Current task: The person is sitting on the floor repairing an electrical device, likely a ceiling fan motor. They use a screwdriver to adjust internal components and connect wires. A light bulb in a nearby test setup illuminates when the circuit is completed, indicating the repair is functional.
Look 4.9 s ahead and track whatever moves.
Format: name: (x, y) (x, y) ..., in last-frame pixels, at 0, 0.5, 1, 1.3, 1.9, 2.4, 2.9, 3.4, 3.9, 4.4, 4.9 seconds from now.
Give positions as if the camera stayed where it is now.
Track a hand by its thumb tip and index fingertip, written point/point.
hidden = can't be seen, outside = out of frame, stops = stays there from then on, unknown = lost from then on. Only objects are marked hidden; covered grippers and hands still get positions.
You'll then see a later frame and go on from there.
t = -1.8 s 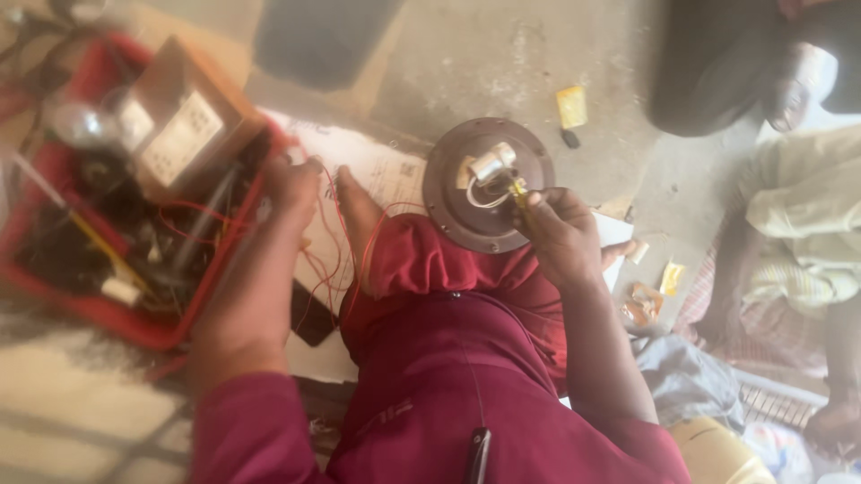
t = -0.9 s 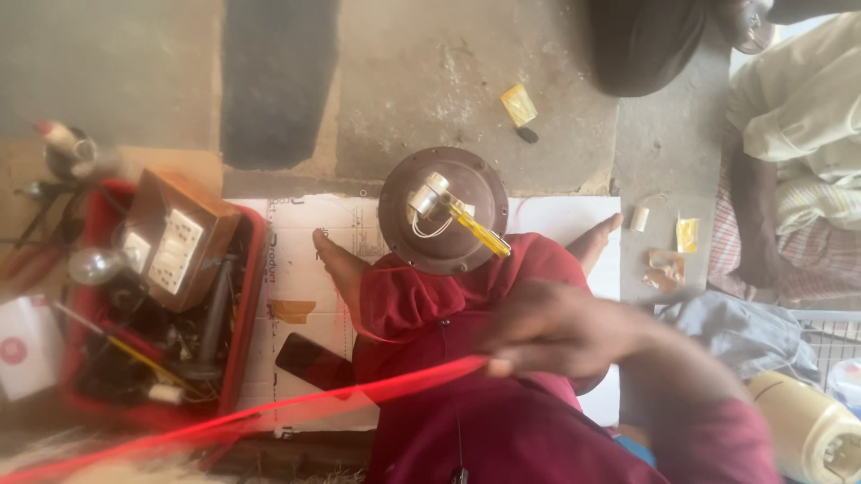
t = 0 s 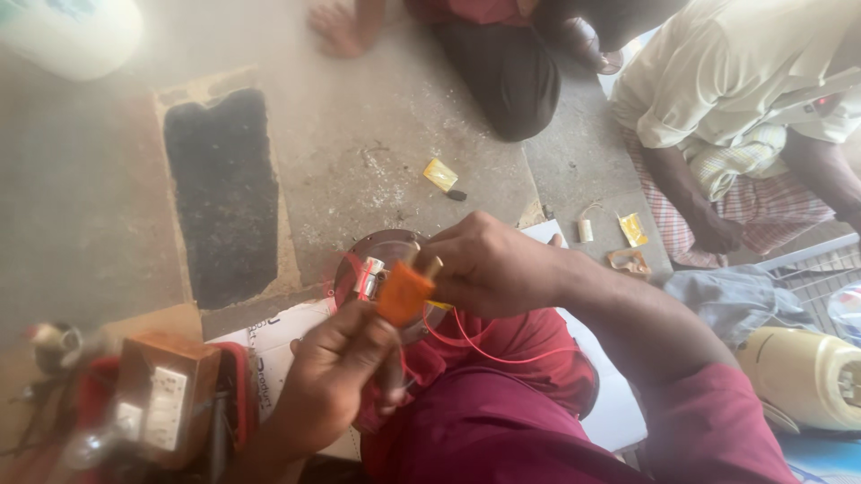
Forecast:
red wire with orange plug: (420, 316) (312, 321) (227, 378) (130, 380) outside (211, 280) (243, 295) (333, 309) (352, 354) (280, 355) (353, 319)
left hand: (365, 328)/(393, 320) outside/(10, 366) (13, 404)/(45, 385) (32, 454)/(69, 431) outside (184, 324)/(228, 332) outside/(23, 445) outside outside (152, 348)/(182, 330) (331, 287)/(353, 288)
right hand: (422, 295)/(415, 286) (539, 238)/(529, 242) (579, 191)/(563, 180) (568, 166)/(562, 144) (292, 273)/(274, 242) (281, 181)/(229, 208) (456, 65)/(443, 68) (532, 109)/(524, 111) (549, 136)/(525, 143) (477, 291)/(474, 297) (404, 360)/(405, 376)

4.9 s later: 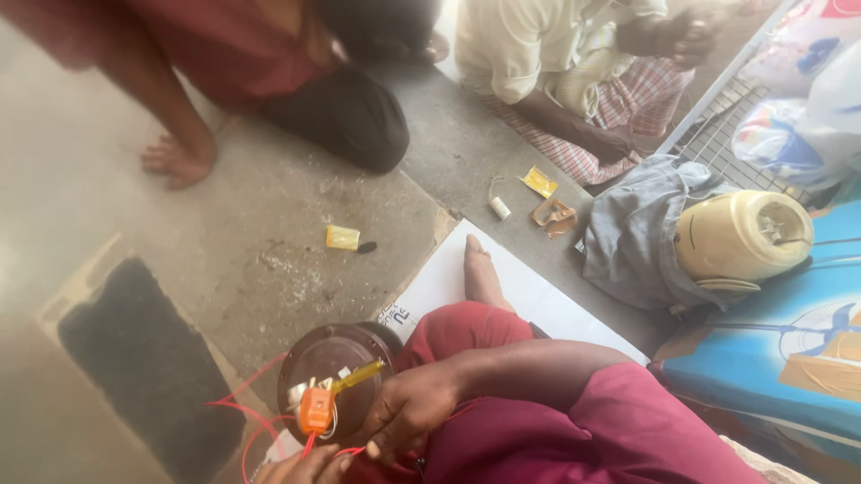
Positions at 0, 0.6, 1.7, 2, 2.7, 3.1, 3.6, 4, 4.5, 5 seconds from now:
red wire with orange plug: (309, 441) (310, 343) (307, 402) (290, 424) (299, 373) (333, 396) (330, 391) (336, 385) (354, 406) (374, 395)
left hand: (277, 419)/(299, 406) (257, 402)/(282, 387) (246, 444)/(276, 428) (203, 469)/(244, 428) outside/(260, 451) (354, 384)/(372, 369) (252, 421)/(267, 407) (251, 418)/(261, 403) (275, 434)/(280, 417) (389, 388)/(386, 370)
right hand: (371, 457)/(386, 464) (383, 341)/(391, 365) (347, 386)/(356, 394) (362, 399)/(346, 406) (407, 303)/(410, 329) (399, 351)/(427, 369) (441, 344)/(458, 364) (462, 339)/(477, 359) (467, 366)/(481, 382) (424, 395)/(383, 364)

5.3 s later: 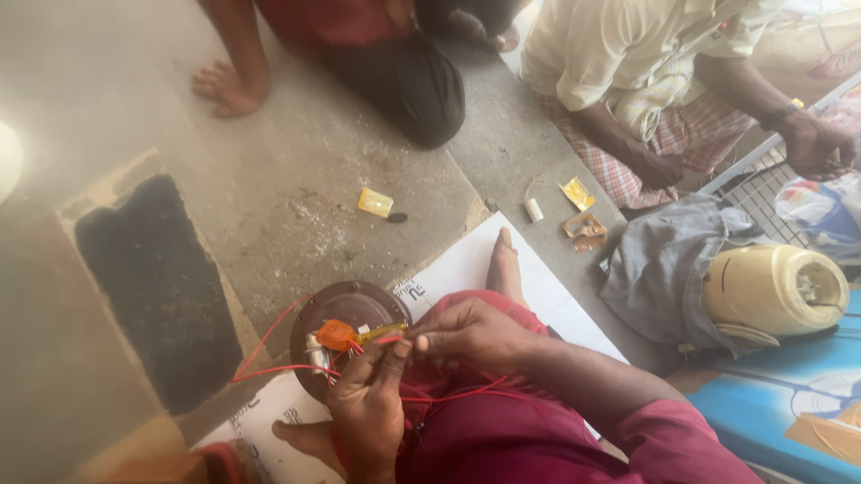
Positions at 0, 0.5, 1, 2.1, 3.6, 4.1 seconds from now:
red wire with orange plug: (370, 350) (394, 339) (393, 355) (353, 351) (287, 443) (294, 432)
left hand: (400, 347)/(397, 332) (414, 336)/(417, 331) (418, 346)/(414, 328) (397, 319)/(391, 311) outside outside
right hand: (420, 341)/(405, 344) (449, 331)/(441, 322) (459, 332)/(456, 334) (460, 276)/(455, 291) (510, 250)/(499, 250) (533, 199)/(550, 210)

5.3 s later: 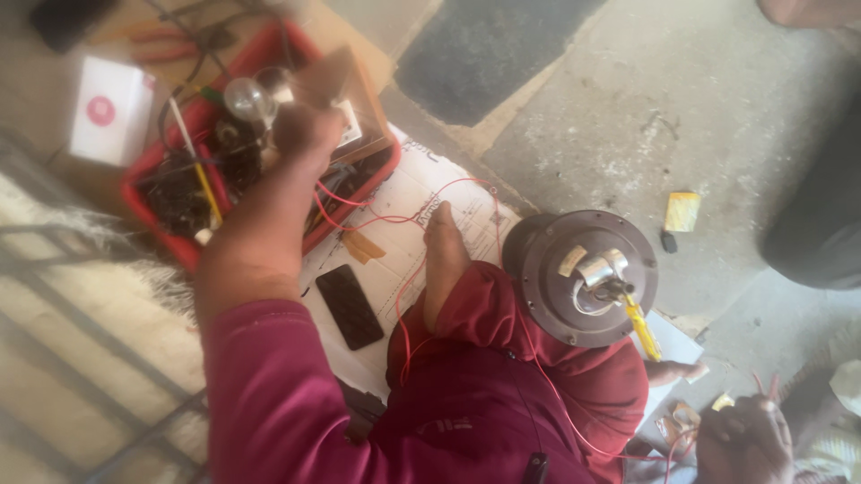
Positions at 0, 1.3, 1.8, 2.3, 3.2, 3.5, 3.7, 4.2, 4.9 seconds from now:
red wire with orange plug: (451, 215) (438, 250) (429, 247) (448, 254) (449, 262) stops
yellow screwdriver: (639, 325) (582, 297) (599, 308) (594, 349) (618, 375) stops
round brown ceiling fan motor: (589, 278) (591, 279) (596, 283) (604, 309) (624, 334) stops
left hand: (344, 113)/(323, 112) (563, 308)/(564, 312) (587, 339)/(554, 321) (556, 373)/(534, 350) (573, 395)/(546, 366) stops
right hand: (766, 405)/(763, 418) (675, 360)/(673, 365) (645, 340)/(641, 341) (623, 352)/(623, 350) (606, 354)/(609, 351) (601, 360)/(606, 359) (601, 360)/(607, 358) (610, 358)/(610, 353) (609, 356)/(612, 351)

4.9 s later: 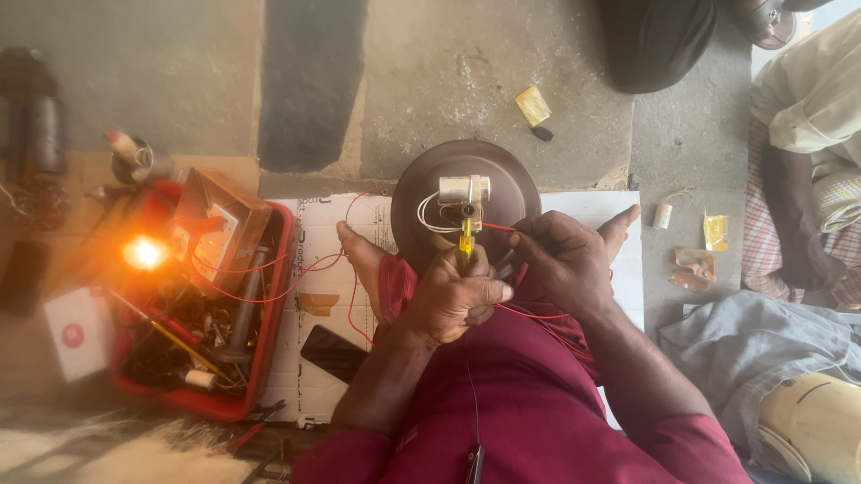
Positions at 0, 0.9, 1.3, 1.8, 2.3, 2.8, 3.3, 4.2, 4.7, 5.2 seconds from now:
red wire with orange plug: (336, 257) (334, 257) (335, 255) (335, 256) (337, 252) (335, 254) (470, 240) (355, 256) stops
yellow screwdriver: (467, 238) (463, 236) (465, 234) (463, 234) (464, 228) (461, 230) (431, 241) stops
round brown ceiling fan motor: (465, 210) (460, 210) (460, 209) (460, 211) (461, 205) (458, 207) (442, 212) stops
left hand: (503, 290)/(466, 282) (500, 285)/(466, 278) (501, 284)/(462, 279) (501, 285)/(463, 279) (504, 282)/(461, 274) (502, 283)/(457, 276) (466, 293)/(432, 285) stops
right hand: (517, 240)/(519, 236) (513, 237)/(517, 232) (513, 236)/(516, 231) (512, 237)/(516, 231) (512, 231)/(515, 226) (509, 235)/(515, 229) (483, 248)/(486, 237) (474, 245)/(478, 239) stops

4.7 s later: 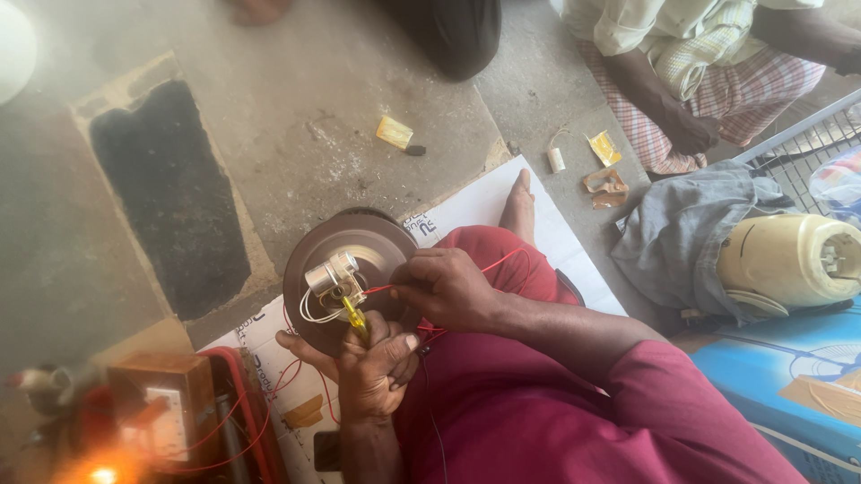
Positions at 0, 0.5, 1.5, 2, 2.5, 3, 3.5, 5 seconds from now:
red wire with orange plug: (292, 367) (293, 365) (274, 373) (274, 374) (271, 375) (282, 369) (285, 371) (302, 328)
yellow screwdriver: (354, 315) (353, 315) (365, 303) (365, 302) (361, 301) (361, 301) (372, 304) (372, 320)
round brown ceiling fan motor: (350, 281) (348, 281) (346, 282) (343, 285) (340, 285) (346, 283) (366, 275) (368, 244)
left hand: (408, 339)/(375, 352) (408, 337)/(374, 350) (423, 329)/(387, 337) (422, 327)/(388, 338) (419, 324)/(385, 336) (419, 322)/(382, 339) (426, 332)/(390, 343) (395, 313)/(387, 314)
right hand: (395, 292)/(396, 283) (394, 293)/(394, 283) (410, 281)/(410, 274) (410, 280)/(409, 270) (407, 278)/(406, 270) (444, 188)/(439, 195) (446, 196)/(437, 207) (447, 204)/(433, 192)

